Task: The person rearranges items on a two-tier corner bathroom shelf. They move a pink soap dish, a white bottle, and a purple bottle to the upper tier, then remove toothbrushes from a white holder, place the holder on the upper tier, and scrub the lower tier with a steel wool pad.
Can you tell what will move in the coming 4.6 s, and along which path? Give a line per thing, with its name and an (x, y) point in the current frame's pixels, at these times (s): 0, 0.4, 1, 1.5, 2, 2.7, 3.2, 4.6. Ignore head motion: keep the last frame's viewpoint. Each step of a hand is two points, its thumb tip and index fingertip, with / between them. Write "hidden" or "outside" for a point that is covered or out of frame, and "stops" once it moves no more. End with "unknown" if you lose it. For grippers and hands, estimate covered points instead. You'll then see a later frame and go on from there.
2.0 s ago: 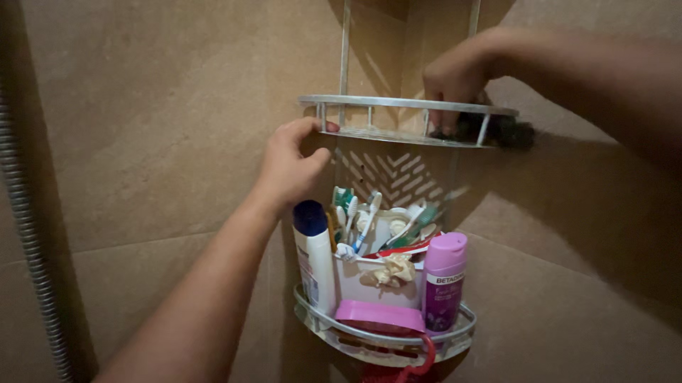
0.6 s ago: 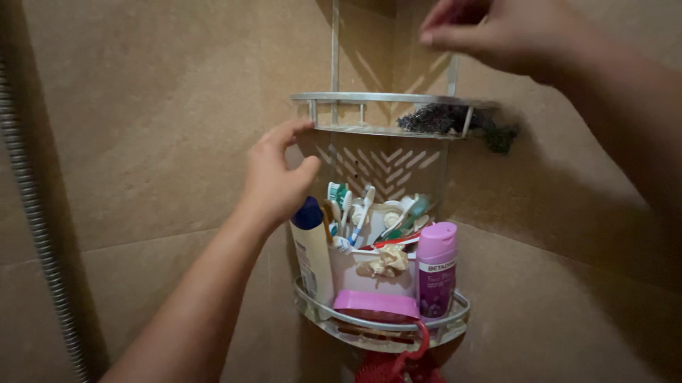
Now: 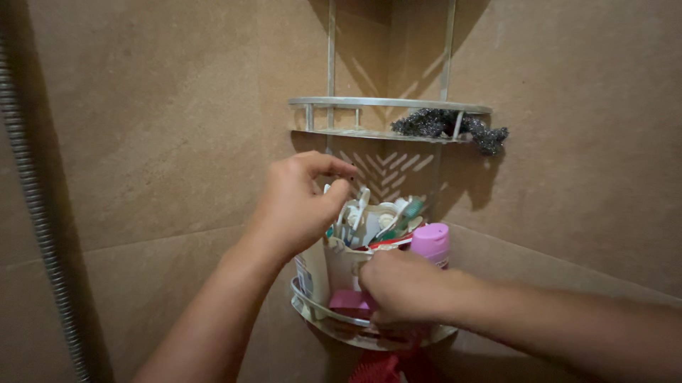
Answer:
pink soap dish: (354, 304) (359, 303) (364, 293) (348, 266) (345, 150) (357, 80) (381, 96) (381, 96)
white bottle with blue cap: (311, 272) (311, 272) (311, 272) (311, 272) (311, 272) (311, 272) (311, 272) (302, 248)
left hand: (344, 185)/(349, 171) (349, 185)/(355, 177) (338, 189)/(347, 180) (317, 176)/(329, 169) (276, 117)/(307, 127) (280, 139)/(291, 137) (282, 147)/(293, 143) (318, 223)/(295, 182)
right hand: (383, 317)/(386, 296) (386, 311)/(390, 298) (395, 313)/(389, 288) (381, 292)/(375, 263) (410, 163)/(402, 145) (398, 93)/(394, 81) (364, 92)/(376, 94) (390, 91)/(387, 84)

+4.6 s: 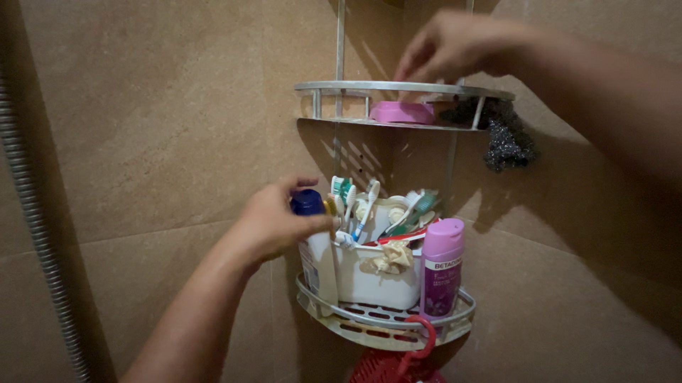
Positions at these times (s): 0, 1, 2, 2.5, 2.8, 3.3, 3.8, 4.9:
white bottle with blue cap: (317, 253) (296, 214) outside outside (347, 13) (352, 21) (309, 17) (306, 8)
left hand: (334, 227)/(311, 185) (291, 201)/(301, 161) outside (343, 6)/outside (344, 21)/(348, 8) (340, 58)/(326, 36) (302, 42)/(289, 23) (411, 202)/(415, 192)
right hand: (407, 91)/(405, 84) (328, 124)/(305, 97) outside outside/(339, 16) (364, 28)/(366, 28) (366, 41)/(375, 28) (329, 48)/(324, 45) (454, 240)/(412, 223)

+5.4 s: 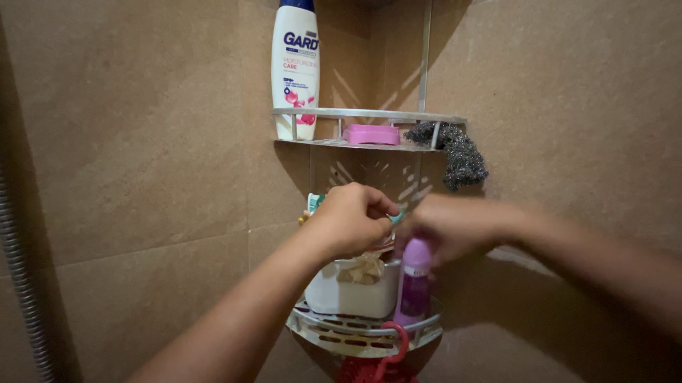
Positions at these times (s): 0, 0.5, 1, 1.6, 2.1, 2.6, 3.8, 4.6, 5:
steel wool pad: (455, 151) (455, 151) (455, 151) (455, 151) (455, 151) (455, 151) (455, 151) (456, 145) (423, 90)
pink soap dish: (372, 135) (372, 135) (372, 135) (372, 135) (372, 135) (372, 135) (329, 120) (333, 134) (335, 140)
white bottle with blue cap: (295, 68) (295, 68) (295, 68) (295, 68) (295, 68) (295, 68) (288, 46) (292, 60) (292, 60)
purple bottle: (415, 279) (435, 61) (381, 17) (363, 33) (350, 62) (354, 61) (369, 79) stops
left hand: (387, 226)/(391, 215) (439, 144)/(419, 136) (386, 78)/(368, 83) (394, 100)/(352, 112) (387, 96)/(351, 119) (383, 90)/(342, 118) (283, 79)/(253, 41) (359, 126)/(360, 118) (404, 161)/(402, 154)
right hand: (430, 278)/(393, 257) (479, 34)/(439, 12) (399, 0)/outside (358, 31)/outside (375, 65)/(356, 23) (369, 57)/(355, 26) (355, 109)/(353, 117) (418, 107)/(403, 96) (393, 48)/(390, 31)

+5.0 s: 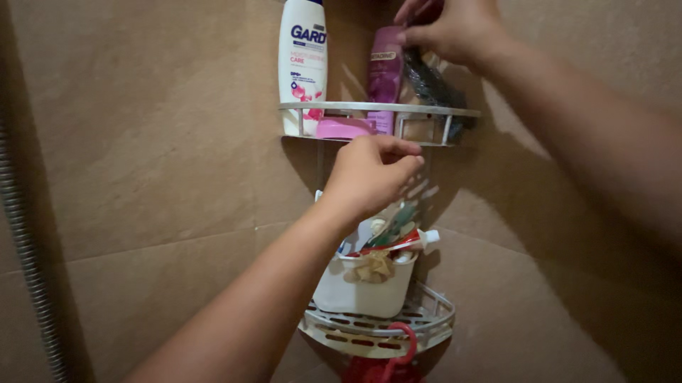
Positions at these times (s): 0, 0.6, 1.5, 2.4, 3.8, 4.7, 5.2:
steel wool pad: (435, 89) (424, 144) stops
red and white toothpaste tube: (403, 244) (403, 244) (394, 243) (415, 96) (414, 119) stops
crumpled beige scrap: (371, 267) (371, 267) (371, 267) (368, 278) (369, 286) (398, 271) outside
left hand: (415, 162)/(413, 155) (334, 206)/(338, 194) (380, 275)/(383, 257) (354, 271)/(365, 264) (368, 273)/(369, 273) (400, 254)/(394, 239) (393, 258)/(393, 240)
right hand: (404, 45)/(403, 28) (441, 96)/(439, 89) (415, 242)/(405, 223) (444, 64)/(439, 49) (383, 282)/(391, 280) (418, 259)/(417, 264) (451, 374)/(448, 366)

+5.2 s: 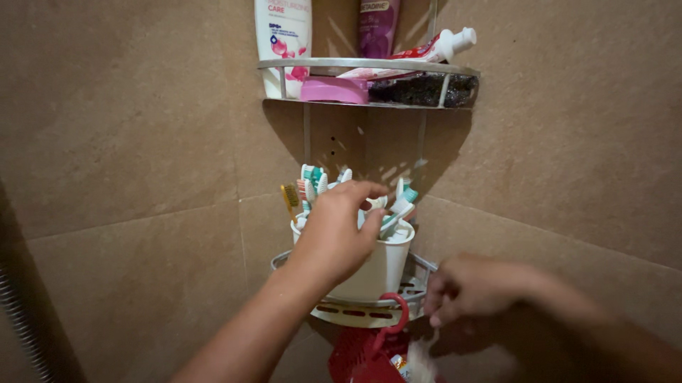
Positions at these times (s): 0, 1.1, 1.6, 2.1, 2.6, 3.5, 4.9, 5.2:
bunch of green and white toothbrushes: (399, 209) (399, 209) (354, 199) (327, 198) (319, 213) (416, 158) (438, 198) (452, 173)
bunch of multicolored toothbrushes: (311, 195) (311, 195) (311, 200) (301, 200) (306, 194) (319, 199) (285, 216) (285, 218)
white toothbrush holder: (368, 264) (368, 264) (346, 261) (339, 262) stops
left hand: (382, 211)/(382, 192) (300, 218)/(260, 172) (303, 233)/(299, 193) (298, 220)/(312, 204) (335, 181)/(302, 173) (346, 209)/(309, 163) (314, 225)/(297, 219) (316, 228)/(300, 223)
right hand: (435, 322)/(432, 315) (396, 201)/(430, 167) (349, 219)/(359, 189) (330, 233)/(332, 178) (322, 243)/(333, 197) (430, 98)/(418, 119) (433, 166)/(424, 180) (461, 117)/(449, 134)

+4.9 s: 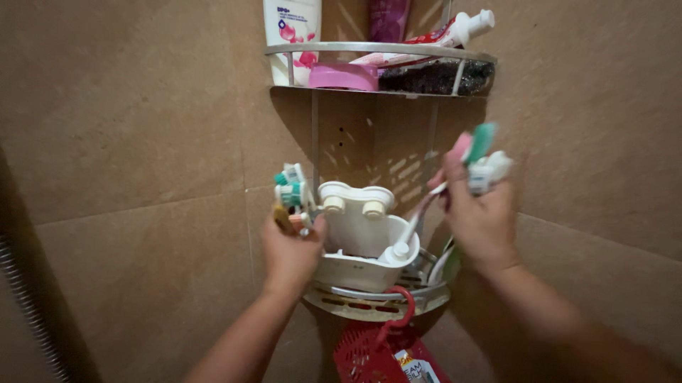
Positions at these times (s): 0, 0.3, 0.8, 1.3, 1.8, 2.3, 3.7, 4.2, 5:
bunch of green and white toothbrushes: (467, 191) (484, 164) (426, 229) (413, 234) (413, 231) (378, 207) (262, 236) (280, 227) (287, 233)
bunch of multicolored toothbrushes: (295, 207) (296, 209) (304, 192) (253, 143) (304, 205) (348, 230) (243, 247) (255, 255) (268, 248)
small white toothbrush: hidden hidden hidden hidden hidden (288, 221) (288, 221) (288, 221) (411, 249)
white toothbrush holder: (360, 253) (360, 253) (352, 255) (343, 250) (354, 244) (354, 244) (337, 255) (351, 247) (353, 262)
left hand: (324, 218)/(306, 211) (325, 221)/(309, 215) (326, 197)/(310, 186) (267, 110)/(256, 120) (304, 143)/(306, 151) (361, 165)/(365, 174) (279, 216)/(272, 212) (293, 239)/(271, 223) (300, 242)/(273, 216)
right hand: (450, 159)/(440, 174) (483, 107)/(469, 124) (372, 231)/(383, 223) (362, 240)/(377, 226) (363, 192)/(380, 207) (341, 135)/(336, 155) (374, 271)/(360, 259) (320, 288)/(322, 263) (410, 263)/(398, 258)

